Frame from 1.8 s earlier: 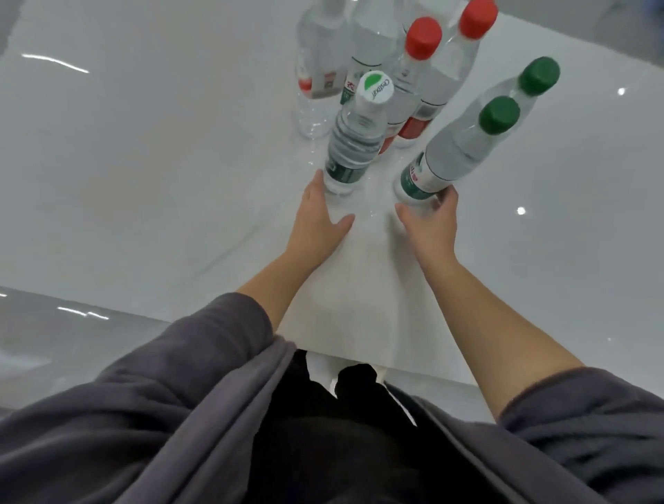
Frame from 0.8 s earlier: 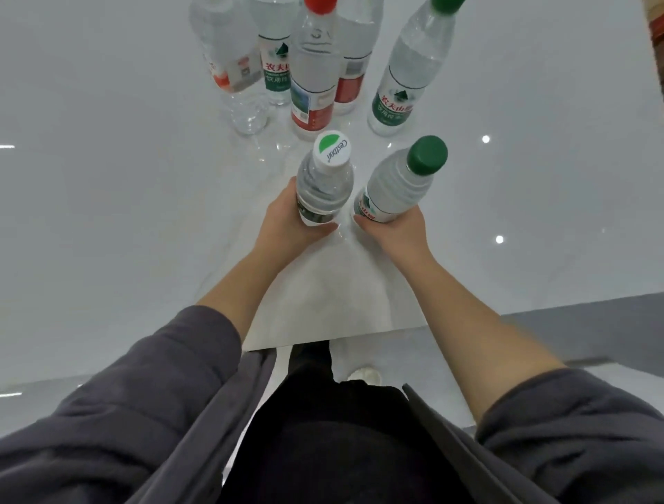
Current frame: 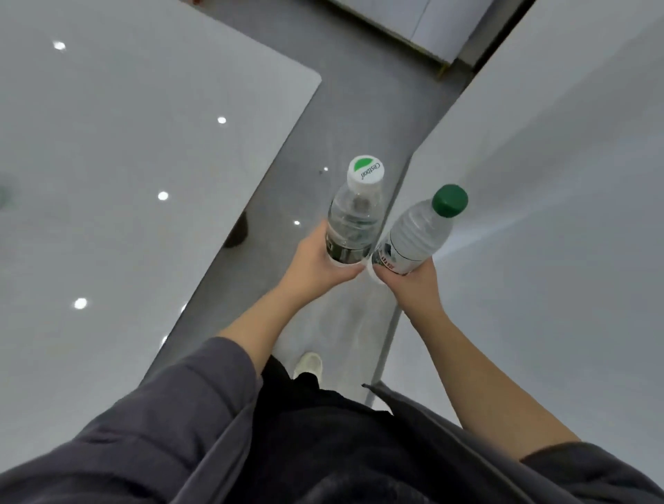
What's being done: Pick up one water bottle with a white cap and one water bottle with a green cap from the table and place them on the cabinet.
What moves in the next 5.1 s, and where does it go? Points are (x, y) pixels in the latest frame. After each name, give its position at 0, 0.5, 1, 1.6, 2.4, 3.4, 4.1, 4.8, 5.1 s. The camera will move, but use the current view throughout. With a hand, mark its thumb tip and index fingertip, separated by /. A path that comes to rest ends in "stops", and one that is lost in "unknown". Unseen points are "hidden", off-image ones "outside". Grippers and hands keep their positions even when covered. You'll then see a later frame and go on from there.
white-capped water bottle with dark green label: (354, 216) outside hidden hidden outside outside outside outside outside
green-capped water bottle: (414, 237) outside hidden outside outside outside outside outside outside
left hand: (365, 267)/(352, 233) (597, 37)/outside unknown
right hand: (371, 266)/(389, 246) (612, 56)/outside outside outside outside outside outside outside outside

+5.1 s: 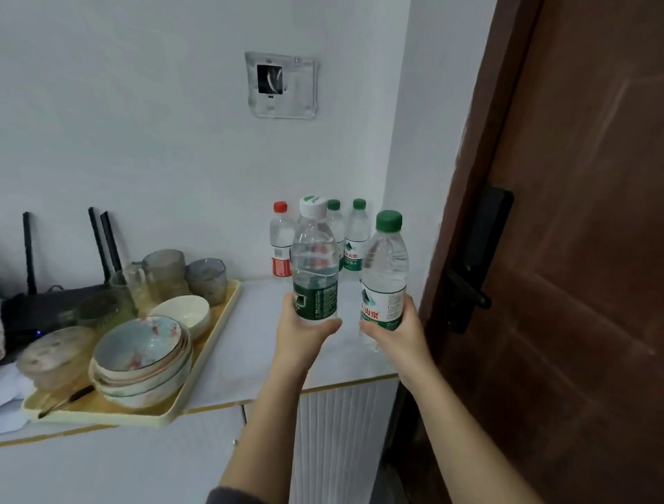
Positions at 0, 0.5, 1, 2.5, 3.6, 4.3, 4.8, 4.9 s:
white-capped water bottle with dark green label: (315, 270) (323, 279) (333, 261) (338, 248) hidden hidden hidden hidden
green-capped water bottle: (384, 281) (367, 283) (365, 265) (363, 248) hidden hidden hidden hidden
left hand: (340, 323)/(315, 294) (340, 322)/(322, 301) (345, 300)/(325, 285) (337, 305)/(304, 283) outside outside unknown
right hand: (359, 324)/(382, 292) (351, 320)/(368, 300) (354, 301)/(371, 288) (360, 311)/(371, 287) outside/(277, 486) outside unknown

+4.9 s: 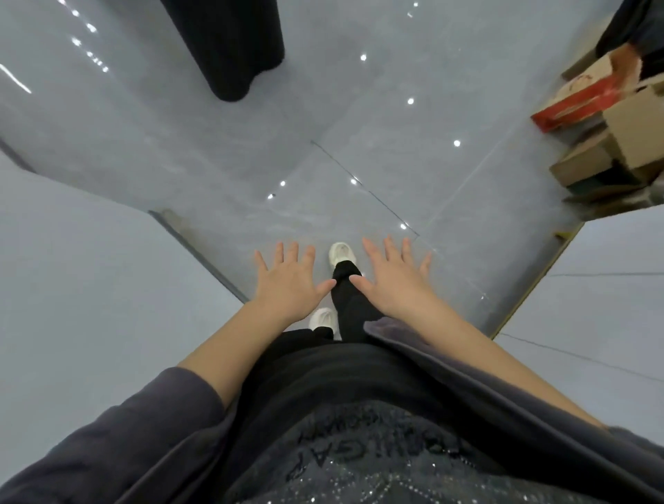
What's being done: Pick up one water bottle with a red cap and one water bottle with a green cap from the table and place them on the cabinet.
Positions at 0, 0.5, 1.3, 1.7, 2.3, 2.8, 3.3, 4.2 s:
left hand: (332, 274)/(310, 240) (295, 184)/(259, 171) (116, 67)/(90, 61) (40, 5)/(18, 6) outside outside outside outside
right hand: (352, 272)/(367, 236) (310, 167)/(307, 134) (133, 53)/(137, 23) outside outside outside outside outside

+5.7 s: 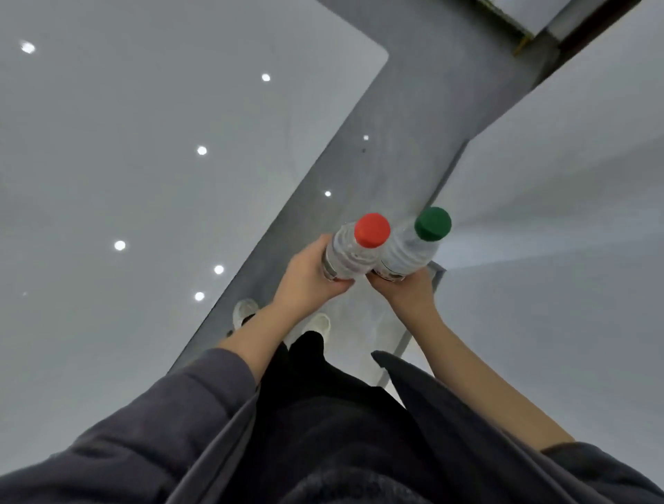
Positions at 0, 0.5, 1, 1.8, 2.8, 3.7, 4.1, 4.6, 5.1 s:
red-capped water bottle: (351, 249) (634, 140) hidden hidden hidden outside outside outside outside
green-capped water bottle: (408, 247) outside hidden hidden hidden outside outside outside outside
left hand: (351, 283)/(341, 252) (557, 224)/(552, 183) unknown
right hand: (366, 271)/(378, 263) (565, 221)/(640, 203) unknown

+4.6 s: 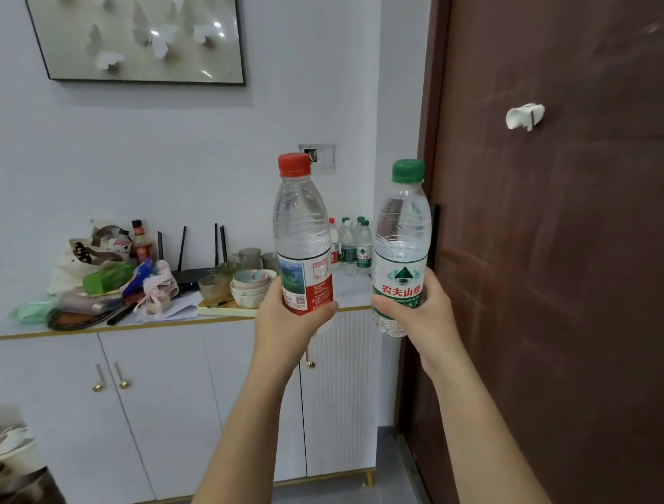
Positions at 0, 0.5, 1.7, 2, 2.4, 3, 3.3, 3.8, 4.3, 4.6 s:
red-capped water bottle: (303, 244) (319, 222) (318, 262) (319, 262) (318, 263) (317, 252) stops
green-capped water bottle: (400, 249) (379, 226) (341, 260) (339, 259) (339, 259) (334, 250) stops
left hand: (338, 306)/(311, 276) (342, 262)/(324, 244) (327, 280)/(318, 272) (329, 280)/(319, 271) (327, 282)/(316, 273) (325, 270)/(315, 264) (324, 270)/(314, 264) (329, 267)/(316, 260) (331, 266)/(316, 259) (332, 266)/(310, 259)
right hand: (372, 302)/(392, 265) (360, 259)/(375, 237) (330, 277)/(340, 269) (332, 277)/(339, 266) (334, 280)/(343, 270) (333, 272)/(341, 271) (333, 269)/(340, 272) (342, 269)/(355, 265) stops

